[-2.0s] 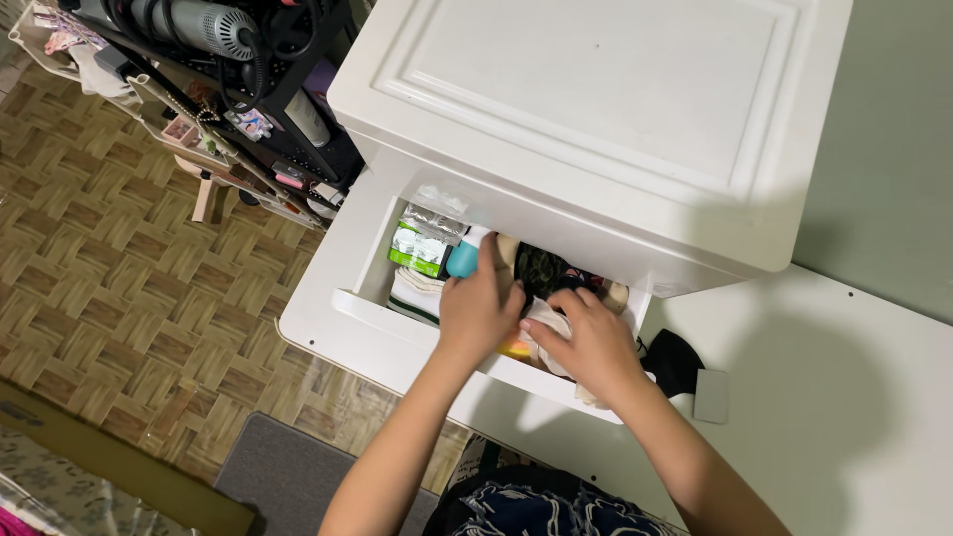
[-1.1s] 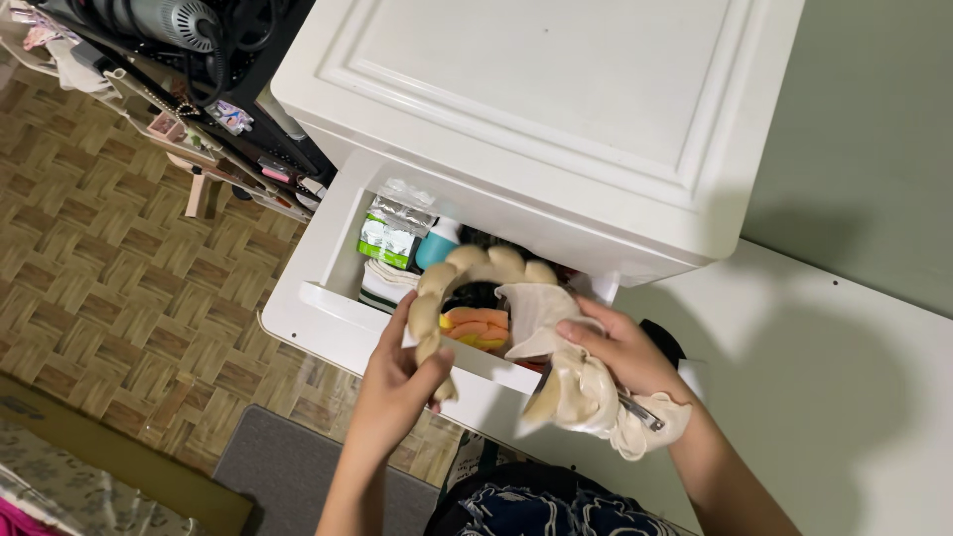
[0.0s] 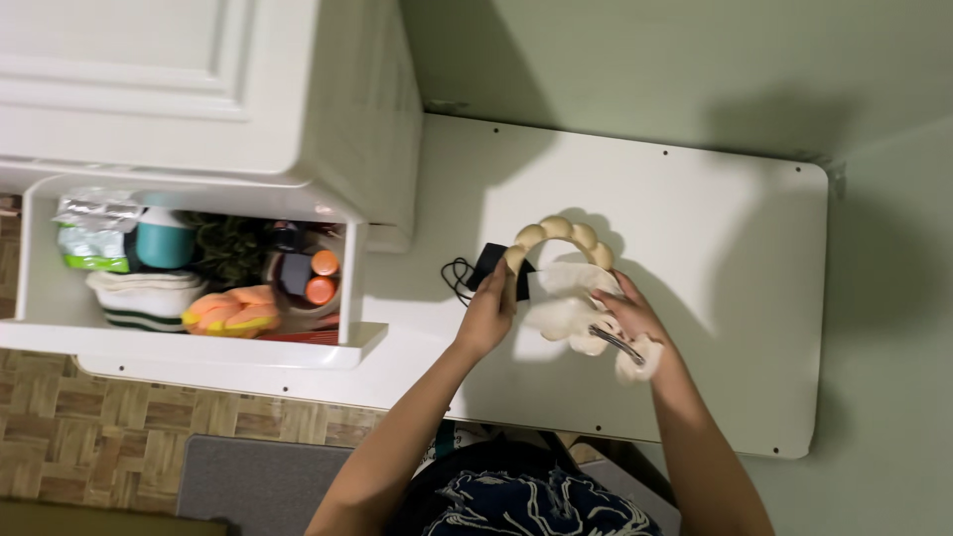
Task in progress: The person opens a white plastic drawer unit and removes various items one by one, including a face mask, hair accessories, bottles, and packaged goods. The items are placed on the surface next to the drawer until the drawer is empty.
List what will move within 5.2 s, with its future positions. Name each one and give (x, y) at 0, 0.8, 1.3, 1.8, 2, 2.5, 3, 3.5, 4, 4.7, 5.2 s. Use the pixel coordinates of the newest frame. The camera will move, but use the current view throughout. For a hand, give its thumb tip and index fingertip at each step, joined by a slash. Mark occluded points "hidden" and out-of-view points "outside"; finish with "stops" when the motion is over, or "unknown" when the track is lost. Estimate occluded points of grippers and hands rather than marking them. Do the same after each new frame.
cream fabric bow hair clip: (593, 320) (583, 304) (590, 323) stops
dark green shaggy scrunchie: (229, 249) (229, 249) (229, 249) (229, 249) (243, 278) (173, 320) (286, 340) (299, 360) (356, 341) (518, 335) (642, 316)
orange and yellow scrunchie: (232, 313) (232, 313) (232, 313) (232, 313) (232, 313) (232, 313) (292, 343) (248, 326) (332, 281) (544, 256) (679, 246)
white bottle with teal cap: (164, 237) (164, 237) (164, 237) (164, 237) (164, 237) (164, 237) (164, 237) (164, 237) (201, 246) (211, 320) (488, 355)
left hand: (507, 302)/(501, 260) (519, 323)/(531, 288) (301, 370)/(300, 347) (228, 317)/(176, 274) (235, 311)/(181, 263) (216, 317)/(172, 279) (293, 344)/(292, 341) (245, 307)/(251, 313) (251, 280)/(209, 227) (221, 363)/(213, 301) (473, 388)/(477, 320)
right hand: (596, 293)/(601, 270) (595, 273)/(614, 250) (381, 322)/(374, 287) (285, 296)/(237, 248) (296, 276)/(255, 235) (278, 306)/(232, 285) (326, 300)/(323, 269) (279, 352)/(279, 286) (371, 303)/(363, 271) (557, 293)/(542, 261) (703, 265)/(696, 272)

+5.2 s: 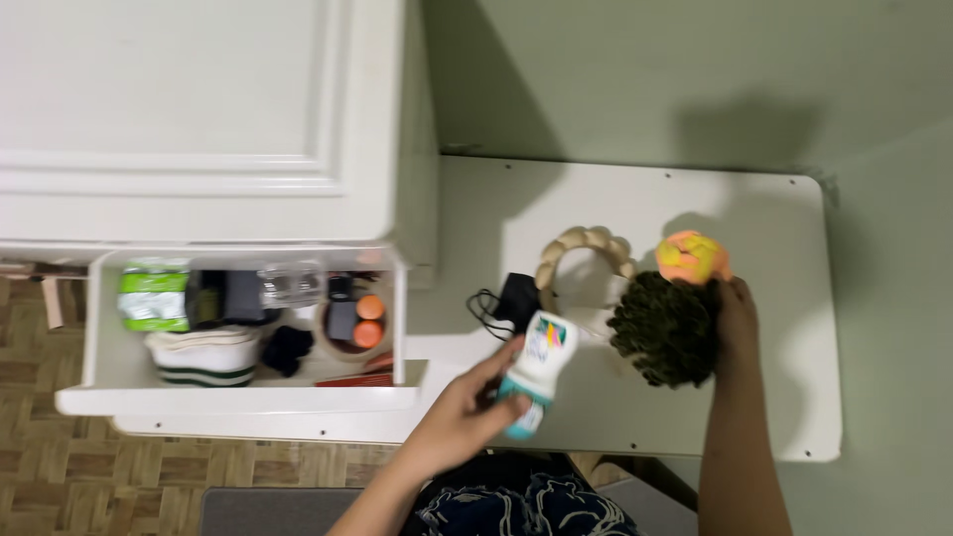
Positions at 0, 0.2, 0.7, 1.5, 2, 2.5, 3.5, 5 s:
dark green shaggy scrunchie: (664, 328) (645, 306) (661, 312) (702, 328) stops
orange and yellow scrunchie: (692, 259) (677, 250) (651, 262) (680, 272) stops
white bottle with teal cap: (536, 372) (556, 318) (577, 271) (608, 291) stops
clear tape roll with pink core: (353, 328) (353, 328) (353, 328) (353, 328) (353, 328) (353, 328) (365, 338) (467, 346)
pair of small orange-capped bottles: (368, 320) (368, 320) (368, 320) (368, 320) (368, 320) (368, 320) (368, 320) (397, 319)
small black tube with white print: (340, 287) (340, 287) (340, 287) (340, 287) hidden hidden hidden (516, 324)
left hand: (524, 405)/(518, 339) (561, 340)/(539, 297) (581, 296)/(557, 262) (609, 367)/(604, 311) (317, 358)/(293, 318) (323, 337)/(328, 297) (337, 339)/(332, 313) (398, 355)/(411, 332)
right hand: (718, 275)/(711, 282) (696, 273)/(686, 265) (699, 278)/(698, 276) (608, 293)/(631, 259) (403, 339)/(363, 313) (399, 339)/(361, 309) (384, 325)/(383, 277) (504, 320)/(498, 280)

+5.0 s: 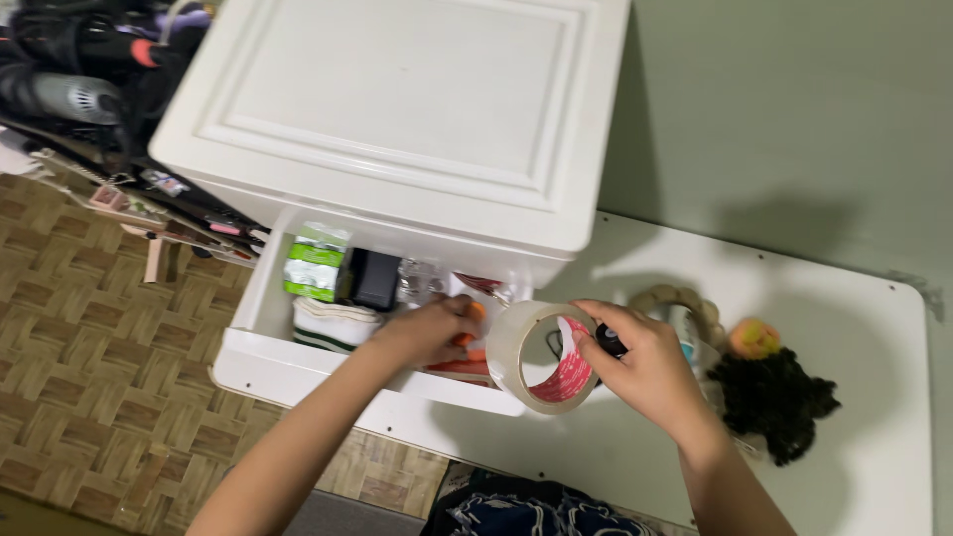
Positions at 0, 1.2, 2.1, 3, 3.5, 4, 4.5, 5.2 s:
clear tape roll with pink core: (543, 356) (762, 287) (759, 275) stops
pair of small orange-capped bottles: (468, 323) (714, 310) (693, 267) (712, 270) stops
small black tube with white print: (608, 339) (793, 306) (771, 292) (722, 282) (749, 284) stops
silver pill blister pack: (421, 281) (421, 281) (421, 281) (421, 281) (421, 281) (437, 284) (438, 280) (389, 282)
coiled brown belt: (479, 284) (479, 284) (479, 284) (479, 284) (479, 284) (465, 284) (450, 284) (453, 288)
left hand: (459, 358)/(474, 339) (688, 342)/(718, 320) (681, 288)/(691, 282) (683, 395)/(707, 381) (431, 364)/(434, 335) (415, 311)/(434, 276) (424, 295)/(440, 263) (371, 324)/(384, 294)
right hand: (581, 339)/(580, 302) (772, 301)/(779, 293) (750, 286)/(770, 276) (701, 288)/(729, 274) (555, 346)/(545, 318) (462, 314)/(455, 260) (471, 333)/(445, 259) (453, 333)/(450, 260)

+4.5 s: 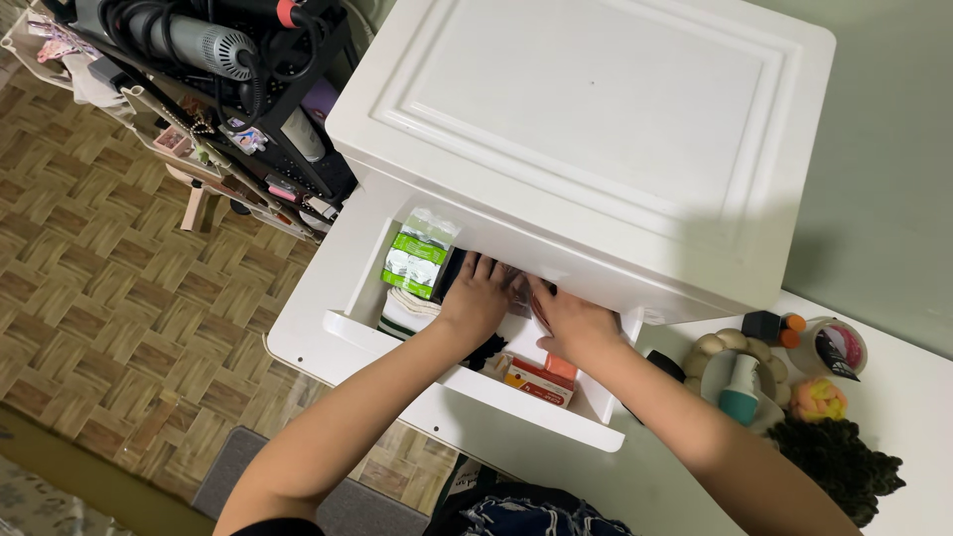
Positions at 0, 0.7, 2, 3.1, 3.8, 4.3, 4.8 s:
silver pill blister pack: (515, 289) (497, 287) (707, 367) (660, 323) (676, 341) stops
coiled brown belt: (536, 298) (545, 304) (742, 310) (706, 305) (736, 326) stops
round red and gold case: hidden hidden (506, 350) (506, 350) (526, 346) (538, 339) (437, 310)
white socks with green stripes: (407, 314) (407, 314) (407, 314) (407, 314) (407, 314) (407, 314) (436, 322)
left hand: (499, 302)/(519, 272) (469, 327)/(489, 299) (680, 414)/(696, 389) (671, 390)/(681, 363) (487, 339)/(492, 320) (451, 317)/(455, 298) (448, 326)/(429, 271)
right hand: (544, 350)/(533, 270) (536, 350)/(538, 273) (714, 311)/(753, 283) (672, 322)/(703, 278) (539, 374)/(517, 319) (537, 365)/(525, 315) (476, 284)/(465, 282)

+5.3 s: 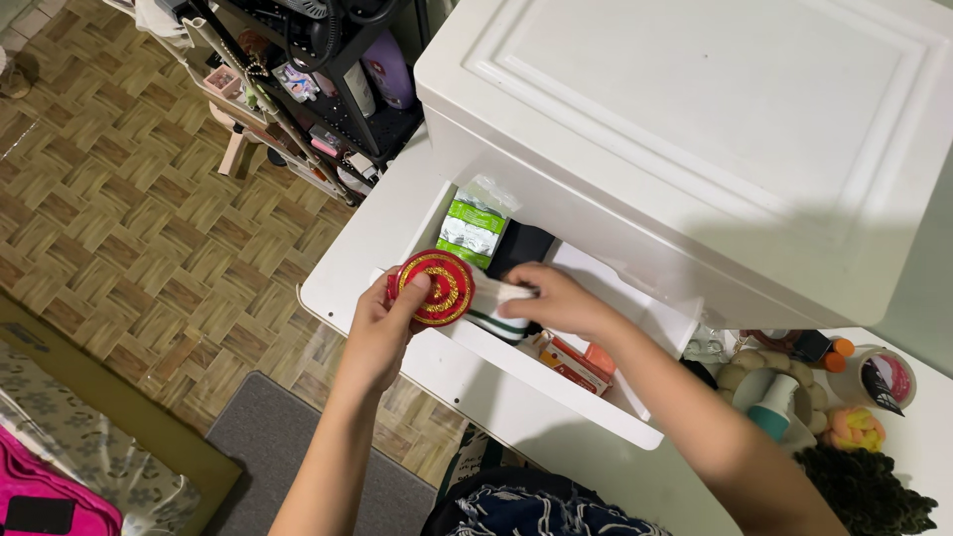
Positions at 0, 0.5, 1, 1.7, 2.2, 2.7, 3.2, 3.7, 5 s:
round red and gold case: (435, 287) (521, 315) (473, 305) (506, 321) (514, 324) (489, 318) (492, 338) (724, 435) (739, 375)
white socks with green stripes: (497, 307) (544, 307) (509, 304) (539, 319) (550, 325) (533, 318) (562, 337) (793, 443) (761, 379)
orange and white small boxes: (579, 363) (579, 363) (579, 363) (571, 367) (567, 369) (584, 339) (651, 333) (913, 414) (801, 403)
left hand: (421, 277)/(435, 267) (499, 299)/(517, 289) (455, 286)/(473, 285) (490, 302)/(506, 302) (497, 307)/(509, 305) (468, 301)/(482, 300) (469, 317)/(491, 309) (699, 407)/(697, 392) (724, 380)/(716, 341)
right hand: (505, 312)/(506, 297) (559, 305)/(556, 287) (528, 346)/(528, 326) (564, 374)/(567, 346) (572, 373)/(563, 344) (578, 368)/(570, 333) (621, 345)/(617, 325) (845, 397)/(834, 371) (763, 409)/(808, 389)

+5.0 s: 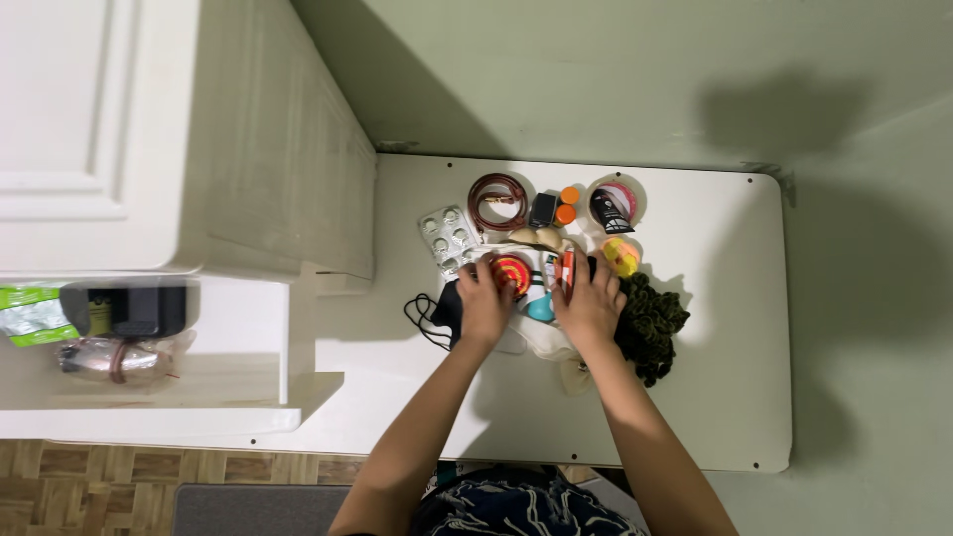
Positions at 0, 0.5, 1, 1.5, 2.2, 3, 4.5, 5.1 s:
round red and gold case: (509, 275) (506, 290) (483, 317) (483, 317) (483, 317) (483, 317) hidden hidden
orange and white small boxes: (561, 272) (570, 280) (580, 289) stops
clear plastic bag of small items: (119, 359) (119, 359) (119, 359) (119, 359) (172, 360) (48, 424) (63, 450) (56, 501)
green and silver packet: (33, 314) (33, 314) (33, 314) (33, 314) (33, 314) (33, 314) (103, 387) (98, 435)
small silvery sachet: hidden hidden hidden hidden hidden (60, 301) (136, 282) (144, 367)
left hand: (509, 284)/(487, 253) (501, 309)/(488, 264) (477, 392)/(480, 351) (265, 465)/(272, 454) (80, 429)/(75, 407) (79, 409)/(68, 378) (82, 437)/(130, 413) (54, 503)/(120, 451)
right hand: (554, 290)/(578, 251) (523, 285)/(537, 249) (526, 310)/(517, 287) (335, 348)/(322, 339) (231, 364)/(240, 341) (171, 379)/(183, 363) (195, 272)/(212, 276) (224, 348)/(241, 346)

